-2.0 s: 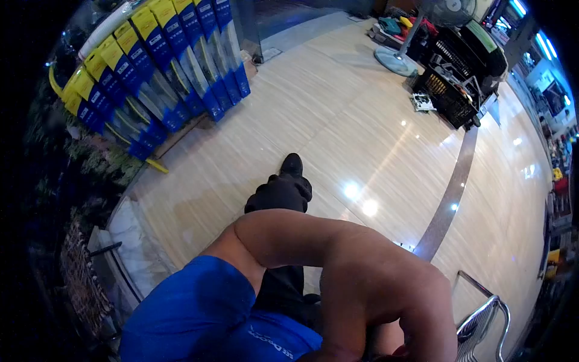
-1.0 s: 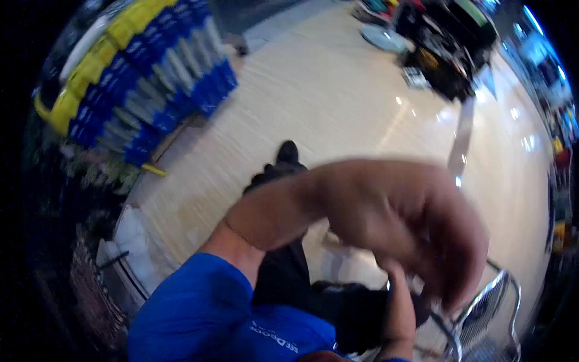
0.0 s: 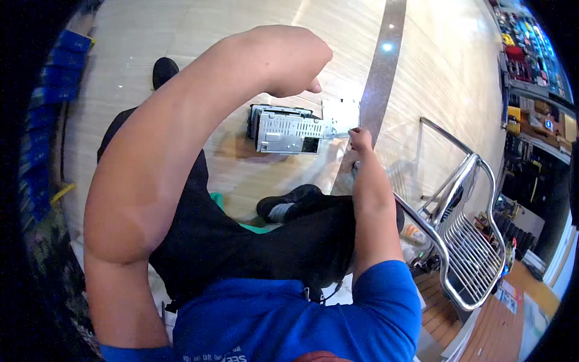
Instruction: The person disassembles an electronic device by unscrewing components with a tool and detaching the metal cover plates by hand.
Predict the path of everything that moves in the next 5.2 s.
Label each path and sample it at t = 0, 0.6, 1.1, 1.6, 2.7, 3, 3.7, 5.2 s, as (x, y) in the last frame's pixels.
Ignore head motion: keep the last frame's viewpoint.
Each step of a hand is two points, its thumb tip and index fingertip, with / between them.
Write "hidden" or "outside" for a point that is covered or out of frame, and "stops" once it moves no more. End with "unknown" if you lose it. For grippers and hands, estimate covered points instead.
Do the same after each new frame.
small thin metal screwdriver tool: (347, 133) (342, 123) (358, 115) (321, 154) (294, 155) (293, 154) (289, 156) hidden
left hand: (305, 89)/(303, 68) (297, 98)/(308, 75) (302, 102)/(302, 79) (305, 121)/(308, 92) (309, 120)/(310, 93) (307, 121)/(310, 92) (303, 120)/(307, 90) (299, 127)/(303, 97)
right hand: (346, 130)/(346, 133) (337, 128)/(340, 130) (354, 123)/(356, 123) (319, 158)/(326, 144) (297, 160)/(300, 156) (296, 159)/(299, 155) (296, 164)/(294, 157) (295, 157)/(298, 150)

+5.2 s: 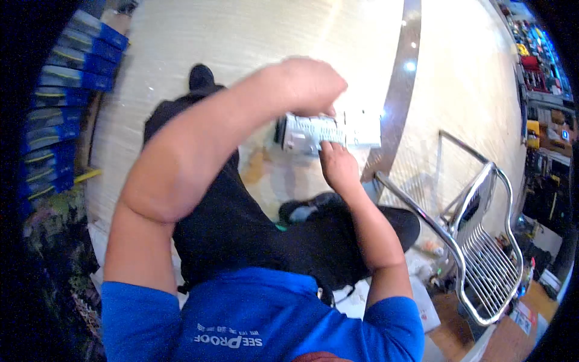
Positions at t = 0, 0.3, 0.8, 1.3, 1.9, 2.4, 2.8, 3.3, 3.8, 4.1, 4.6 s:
small thin metal screwdriver tool: hidden (322, 148) (319, 147) (319, 147) (311, 154) (313, 158) (312, 154) (315, 157) stops
right hand: (322, 156)/(325, 149) (319, 157)/(323, 152) (321, 159)/(322, 151) (317, 157)/(322, 151) (312, 161)/(317, 157) (307, 167)/(314, 160) (315, 159)/(315, 155) (316, 164)/(315, 158) stops

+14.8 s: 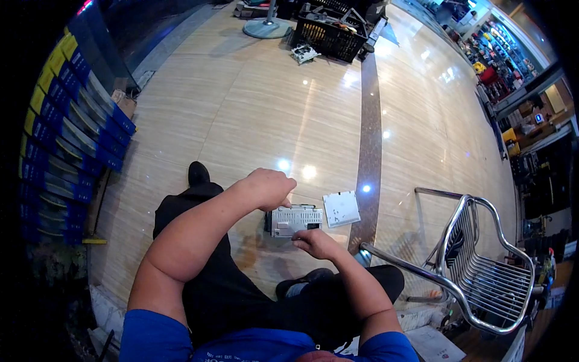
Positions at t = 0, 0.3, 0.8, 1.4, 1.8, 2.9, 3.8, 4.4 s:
left hand: (286, 207)/(284, 190) (286, 207)/(284, 190) (286, 207)/(284, 190) (287, 208)/(285, 191) (287, 209)/(285, 190) (314, 265)/(323, 268) (295, 298)/(333, 285) (299, 299)/(325, 296)

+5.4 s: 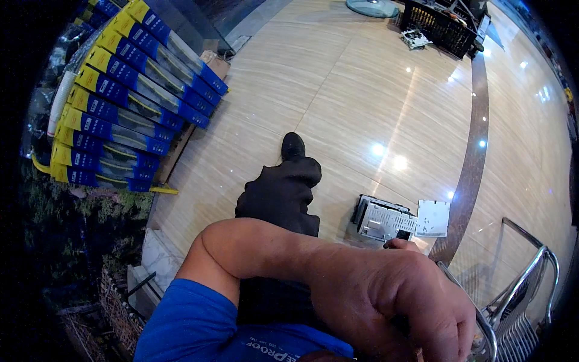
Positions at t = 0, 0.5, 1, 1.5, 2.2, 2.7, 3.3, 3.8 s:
left hand: outside outside outside outside outside (457, 234)/(452, 226) (409, 236)/(415, 221) (390, 238)/(406, 217)
right hand: (383, 256)/(388, 249) (382, 256)/(388, 249) (383, 256)/(388, 249) (384, 256)/(388, 249) (383, 256)/(389, 249) (386, 254)/(393, 240) (393, 249)/(392, 245) (392, 249)/(396, 245)

